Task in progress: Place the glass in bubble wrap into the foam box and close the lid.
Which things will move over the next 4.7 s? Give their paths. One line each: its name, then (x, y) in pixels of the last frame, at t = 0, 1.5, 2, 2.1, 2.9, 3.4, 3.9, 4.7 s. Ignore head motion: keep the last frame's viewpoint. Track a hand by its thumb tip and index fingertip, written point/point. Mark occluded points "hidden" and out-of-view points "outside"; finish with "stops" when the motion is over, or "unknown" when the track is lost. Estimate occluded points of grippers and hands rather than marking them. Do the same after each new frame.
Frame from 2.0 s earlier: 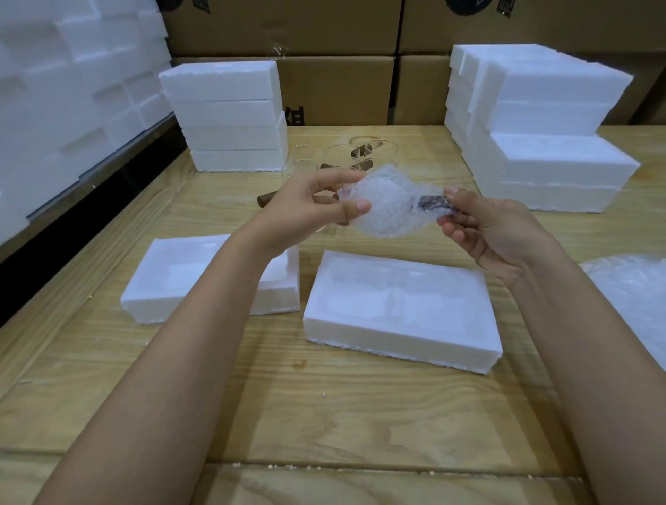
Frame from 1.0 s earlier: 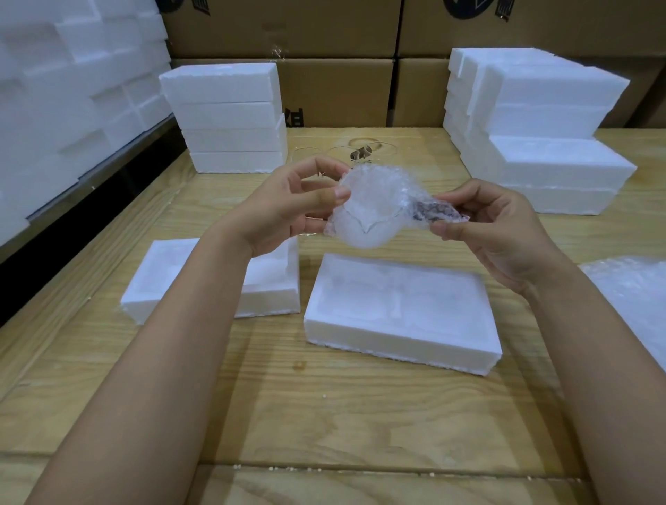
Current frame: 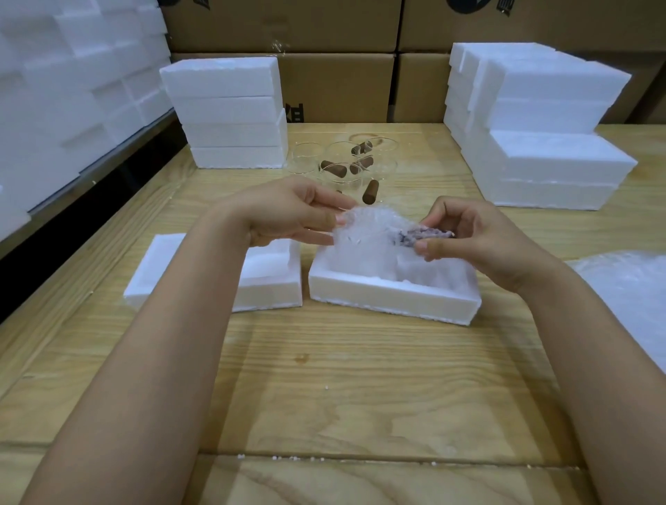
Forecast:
white foam box lid: (216, 273) (204, 271) (270, 249) (284, 245) (399, 207) (397, 228) stops
left hand: (343, 225)/(358, 209) (292, 237)/(286, 234) unknown
right hand: (412, 254)/(425, 238) (437, 199)/(433, 206) (442, 194)/(428, 207) (439, 189)/(425, 198) (471, 185)/(469, 169) (463, 200)/(460, 183) (459, 204)/(473, 191) (434, 303)/(462, 221)

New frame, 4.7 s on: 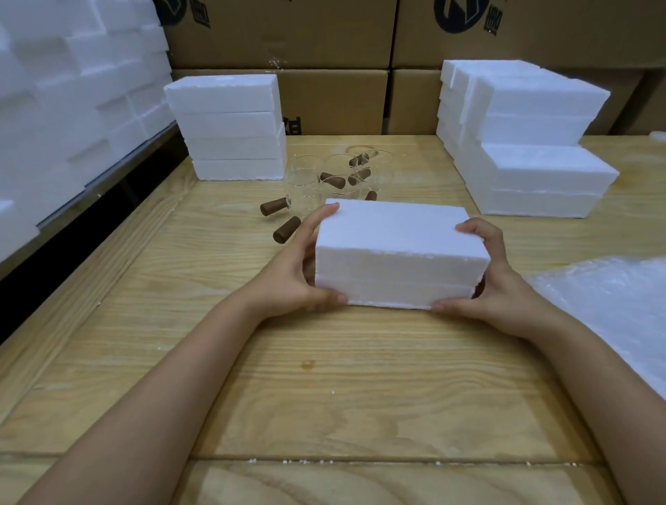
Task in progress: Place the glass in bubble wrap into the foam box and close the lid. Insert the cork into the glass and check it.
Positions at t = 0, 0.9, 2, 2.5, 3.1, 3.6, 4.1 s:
white foam box base: (396, 289) (399, 271) (203, 204) (225, 189) stops
white foam box lid: (401, 238) (404, 224) (196, 167) (218, 156) stops
left hand: (346, 303)/(342, 208) (332, 275)/(333, 197) (175, 217)/(157, 152) (199, 200)/(170, 142) (276, 185)/(272, 154) (311, 232)/(307, 211) (310, 229)/(301, 206)
right hand: (433, 309)/(458, 230) (461, 282)/(462, 205) (233, 198)/(241, 158) (267, 178)/(261, 148) (395, 160)/(394, 157) (421, 230)/(425, 221) (369, 203)/(372, 208)

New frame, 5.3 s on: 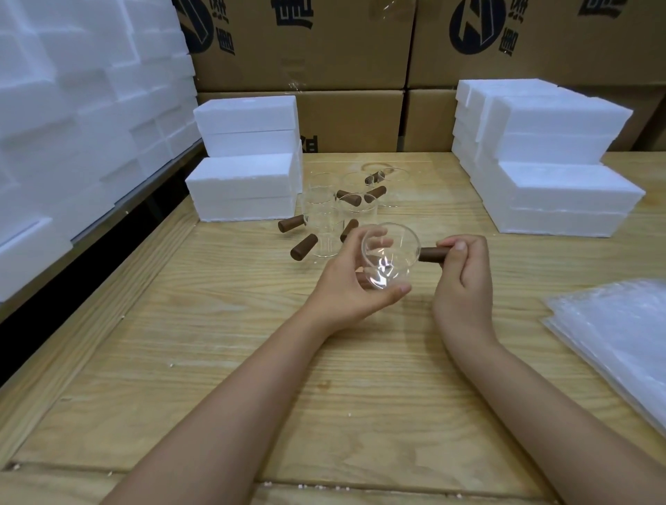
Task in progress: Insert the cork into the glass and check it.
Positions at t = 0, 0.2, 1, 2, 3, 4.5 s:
glass cup with wooden handle: (390, 256) (389, 260) (399, 273) (387, 268) (383, 266) (393, 254)
left hand: (410, 288)/(389, 229) (408, 288)/(387, 231) (395, 292)/(392, 241) (408, 287)/(390, 234) stops
right hand: (459, 241)/(441, 243) (451, 247)/(436, 246) (364, 271)/(420, 246) (403, 245)/(415, 265) (386, 289)/(405, 261) (441, 235)/(432, 256)

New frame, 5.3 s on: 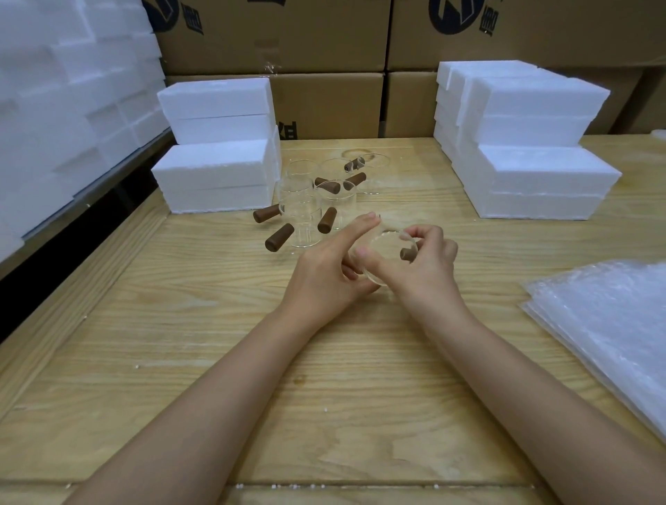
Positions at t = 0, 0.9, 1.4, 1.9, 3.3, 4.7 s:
glass cup with wooden handle: (379, 254) (367, 241) (389, 253) (373, 241) (385, 247) (372, 228)
left hand: (380, 277)/(377, 216) (382, 266)/(365, 205) (385, 279)/(376, 219) (384, 271)/(369, 210) (384, 278)/(380, 219) (353, 226)/(366, 225)
right hand: (349, 250)/(400, 230) (367, 266)/(380, 223) (363, 241)/(403, 242) (388, 225)/(384, 233) (358, 246)/(399, 234) (402, 218)/(409, 221)

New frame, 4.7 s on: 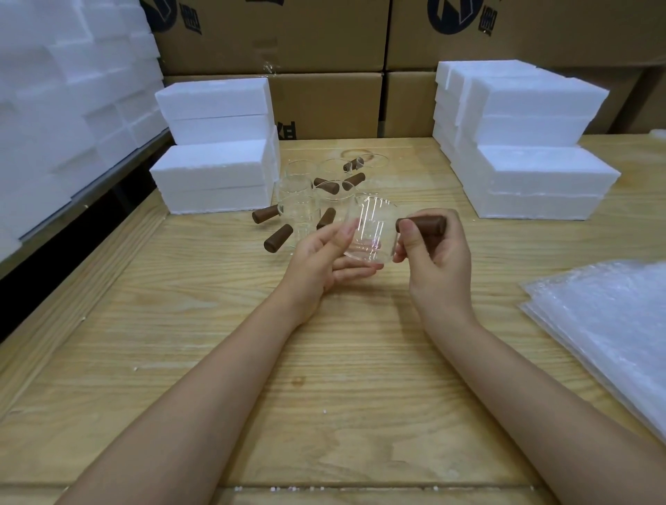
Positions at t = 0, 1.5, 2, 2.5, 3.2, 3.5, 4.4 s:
glass cup with wooden handle: (371, 229) (379, 227) (386, 222) (386, 227) (381, 221) (377, 221) (376, 222)
left hand: (352, 227)/(365, 226) (375, 251)/(357, 197) (378, 251)/(361, 198) (383, 255)/(360, 195) (367, 245)/(369, 223) (369, 244)/(362, 221) (380, 252)/(355, 198)
right hand: (401, 219)/(408, 222) (380, 236)/(402, 227) (413, 221)/(392, 229) (375, 230)/(413, 215) (402, 223)/(382, 214) (399, 212)/(411, 212) (406, 215)/(380, 219)

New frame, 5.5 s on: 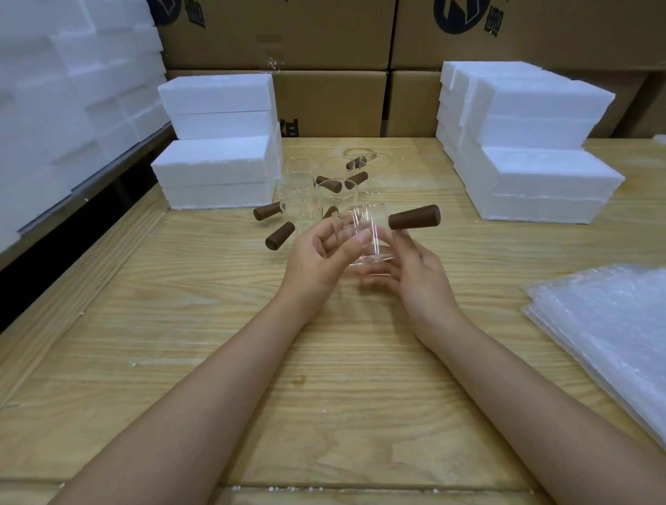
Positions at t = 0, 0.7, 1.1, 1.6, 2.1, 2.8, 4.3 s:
glass cup with wooden handle: (364, 233) (379, 246) (382, 246) (372, 244) (352, 252) (358, 240) (366, 235)
left hand: (371, 238)/(361, 225) (401, 274)/(368, 225) (404, 278)/(368, 215) (372, 233)/(381, 236) (344, 214)/(377, 244) (367, 239)/(350, 212) (390, 265)/(355, 207)
right hand: (393, 223)/(367, 224) (438, 213)/(425, 237) (436, 233)/(421, 243) (388, 224)/(407, 230) (366, 245)/(354, 230) (431, 206)/(386, 227) (417, 221)/(411, 225)

